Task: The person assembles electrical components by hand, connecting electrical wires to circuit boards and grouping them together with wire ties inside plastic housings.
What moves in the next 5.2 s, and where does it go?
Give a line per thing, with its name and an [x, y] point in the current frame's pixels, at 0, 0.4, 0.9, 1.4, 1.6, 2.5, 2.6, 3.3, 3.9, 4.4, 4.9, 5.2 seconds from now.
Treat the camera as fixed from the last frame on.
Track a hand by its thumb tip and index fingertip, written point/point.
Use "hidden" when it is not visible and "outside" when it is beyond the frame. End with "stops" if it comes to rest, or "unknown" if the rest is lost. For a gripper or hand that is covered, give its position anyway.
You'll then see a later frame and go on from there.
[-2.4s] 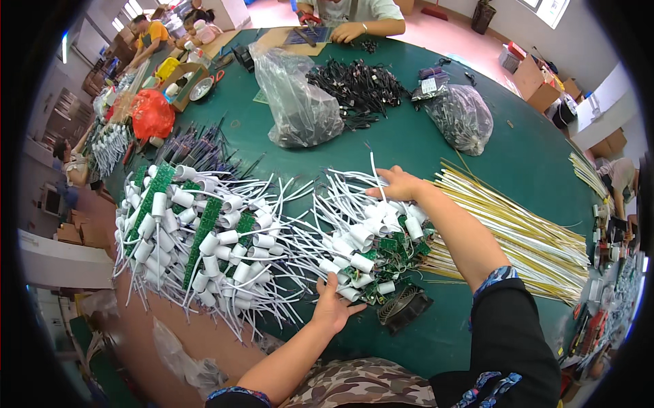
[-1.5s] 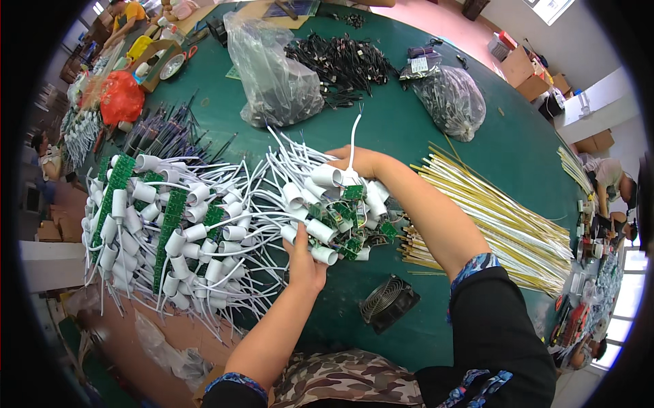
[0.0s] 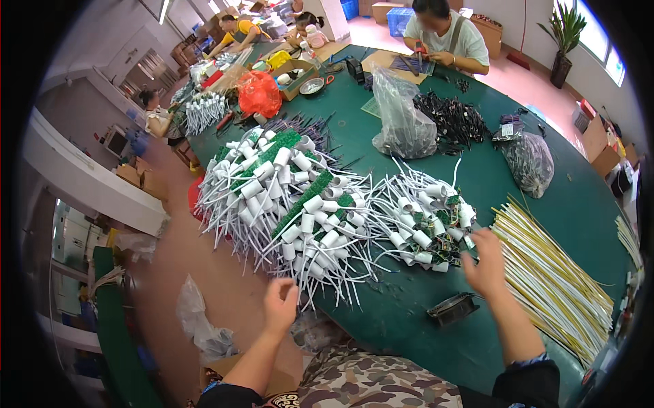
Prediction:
large heap of wired white sockets on green boards: [286, 204] [279, 190] [279, 190] [278, 186] stops
green circuit board strip with white wired sockets: [304, 202] [327, 202] [324, 207] [308, 194] [308, 190] [296, 224] [332, 244] [384, 272] [348, 256] [320, 266] [366, 289] [369, 283]
green circuit board strip with white wired sockets: [266, 159] [288, 157] [288, 157] [275, 146] [274, 143] [265, 145] stops
left hand: [301, 288]/[298, 281] [310, 238]/[295, 197] [302, 233]/[286, 197] [287, 217]/[273, 180] [287, 217]/[272, 181] [277, 243]/[270, 220] [323, 259]/[327, 229] [384, 274]/[380, 270] [353, 251]/[342, 252] [336, 269]/[328, 266] [366, 290]/[365, 284] [373, 290]/[369, 282]
right hand: [464, 260]/[471, 238] [338, 245]/[373, 238] [331, 245]/[370, 234] [310, 228]/[352, 225] [316, 231]/[353, 221] [313, 230]/[308, 215] [344, 252]/[354, 239] [385, 278]/[391, 263] [378, 250]/[385, 245] [413, 285]/[430, 281] [365, 297]/[371, 287] [369, 293]/[376, 282]

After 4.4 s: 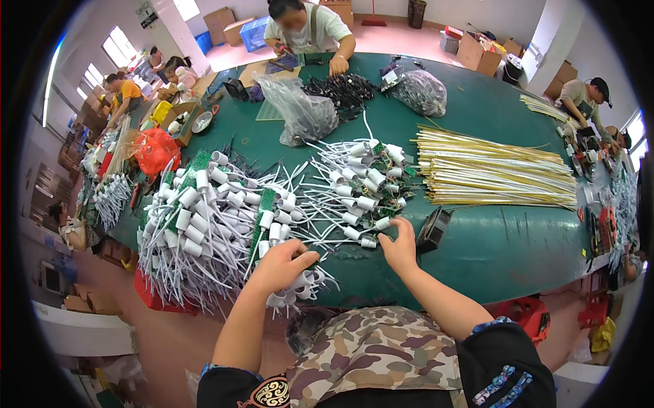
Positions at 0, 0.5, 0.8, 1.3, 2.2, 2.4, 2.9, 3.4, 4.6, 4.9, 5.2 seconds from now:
green circuit board strip with white wired sockets: [298, 265] [350, 260] [349, 253] [308, 255] [339, 245] [346, 244] [338, 245] [278, 243] [331, 237] [340, 246] [345, 212]
left hand: [315, 256]/[305, 260] [350, 260]/[346, 258] [356, 258]/[347, 255] [311, 243]/[307, 246] [337, 251]/[336, 247] [345, 246]/[340, 246] [342, 249]/[334, 247] [282, 231]/[279, 230] [335, 238]/[329, 237] [338, 247]/[335, 240] [341, 210]/[335, 205]
right hand: [383, 235]/[395, 221] [355, 266]/[353, 254] [355, 260]/[354, 247] [355, 218]/[358, 209] [349, 251]/[344, 238] [355, 249]/[353, 240] [346, 254]/[346, 250] [370, 185]/[373, 181] [341, 244]/[341, 239] [343, 252]/[341, 244] [342, 217]/[346, 208]

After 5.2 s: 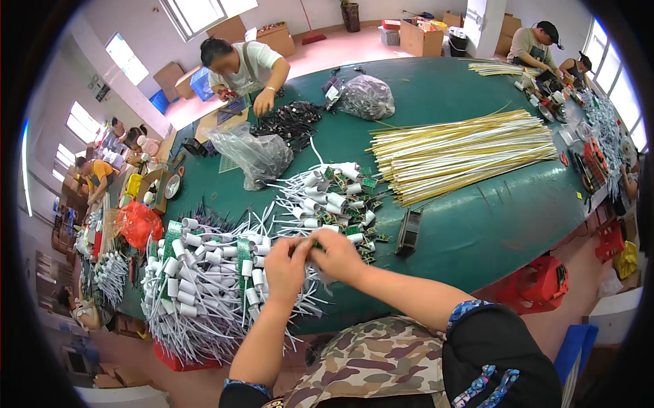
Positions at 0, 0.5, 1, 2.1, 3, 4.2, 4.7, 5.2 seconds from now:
green circuit board strip with white wired sockets: [311, 245] [355, 213] hidden hidden hidden hidden hidden hidden
green circuit board strip with white wired sockets: [243, 267] [243, 267] [246, 278] [307, 275] [298, 270] [251, 276] [323, 254] [323, 269]
left hand: [306, 244]/[300, 241] [353, 223]/[347, 207] [262, 323]/[259, 319] [313, 273]/[302, 273] [296, 271]/[294, 270] [253, 261]/[244, 258] [314, 254]/[308, 247] [316, 260]/[312, 269]
right hand: [310, 250]/[311, 241] [362, 219]/[362, 202] [250, 253]/[240, 235] [314, 278]/[306, 269] [300, 275]/[297, 267] [336, 226]/[343, 205] [327, 258]/[324, 242] [322, 270]/[317, 263]

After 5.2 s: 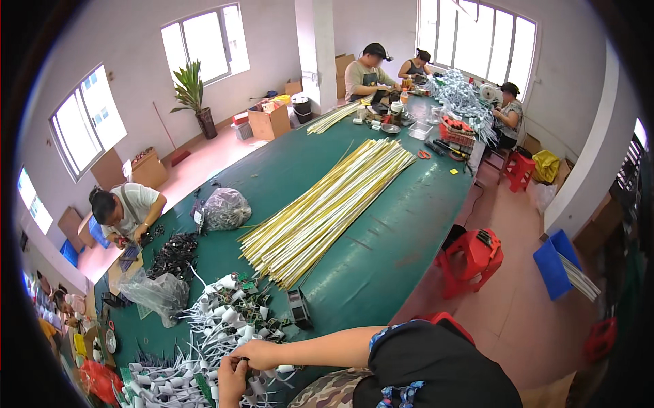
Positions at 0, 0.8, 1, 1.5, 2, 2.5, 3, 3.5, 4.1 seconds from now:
green circuit board strip with white wired sockets: [245, 365] [242, 367] [224, 380] [215, 385] [250, 363] [227, 336] [261, 318] hidden hidden
green circuit board strip with white wired sockets: [203, 387] [203, 387] [203, 387] [203, 387] [203, 387] [203, 387] [203, 387] [208, 389] [242, 387]
left hand: [240, 361]/[242, 369] [241, 365]/[242, 372] [213, 372]/[218, 376] [211, 383]/[209, 381] [245, 362]/[246, 361] [222, 334]/[219, 336] [270, 328]/[249, 314] [273, 377]/[267, 372] [247, 392]/[246, 389]
right hand: [247, 366]/[240, 363] [248, 368]/[250, 364] [230, 349]/[228, 340] [243, 331]/[235, 310] [250, 364]/[243, 356] [229, 337]/[228, 331] [265, 315]/[262, 301] [208, 370]/[192, 358] [249, 388]/[239, 382]

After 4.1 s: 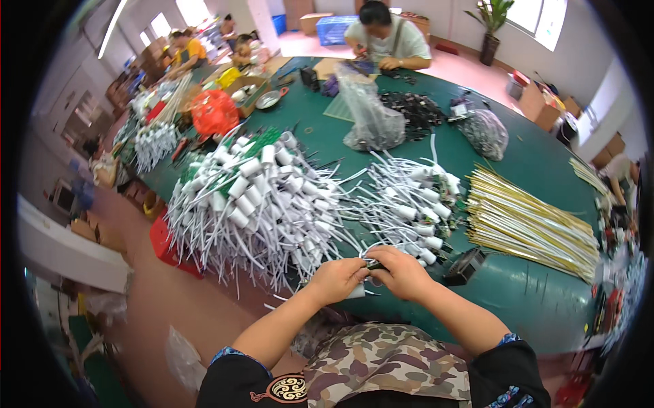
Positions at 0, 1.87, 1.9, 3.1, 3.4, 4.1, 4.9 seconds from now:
green circuit board strip with white wired sockets: [370, 265] [385, 273] [386, 272] [388, 252] [358, 248] [394, 267] [387, 258]
left hand: [365, 271]/[364, 267] [388, 265]/[390, 226] [393, 266]/[393, 224] [384, 255]/[381, 254] [367, 227]/[360, 227] [392, 270]/[388, 263] [381, 261]/[382, 250]
right hand: [373, 272]/[371, 258] [387, 277]/[394, 255] [383, 280]/[385, 258] [388, 259]/[390, 251] [404, 245]/[412, 237] [391, 277]/[391, 263] [391, 263]/[393, 250]

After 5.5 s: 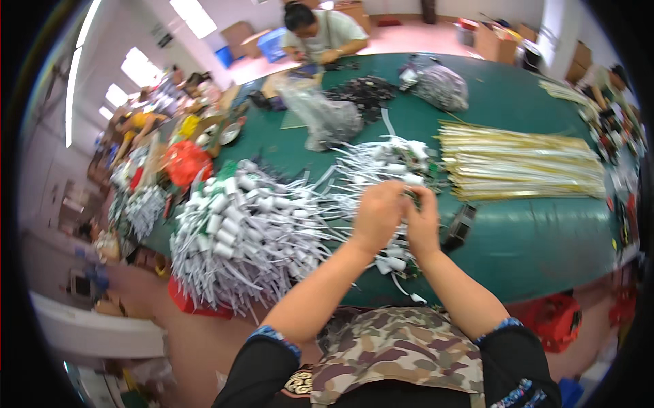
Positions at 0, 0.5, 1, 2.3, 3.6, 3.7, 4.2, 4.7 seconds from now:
green circuit board strip with white wired sockets: [215, 189] [215, 189] [217, 203] [377, 241] [296, 241] [291, 245] [361, 241] [370, 241]
left hand: [404, 201]/[403, 188] [397, 248]/[396, 225] [331, 290]/[329, 285] [371, 240]/[371, 230] [290, 226]/[291, 233] [284, 230]/[284, 236] [358, 243]/[353, 235] [365, 240]/[361, 239]
right hand: [404, 199]/[409, 190] [353, 192]/[352, 177] [233, 173]/[230, 151] [378, 243]/[374, 227] [398, 182]/[399, 175] [395, 197]/[397, 192] [363, 253]/[357, 230] [370, 249]/[367, 231]

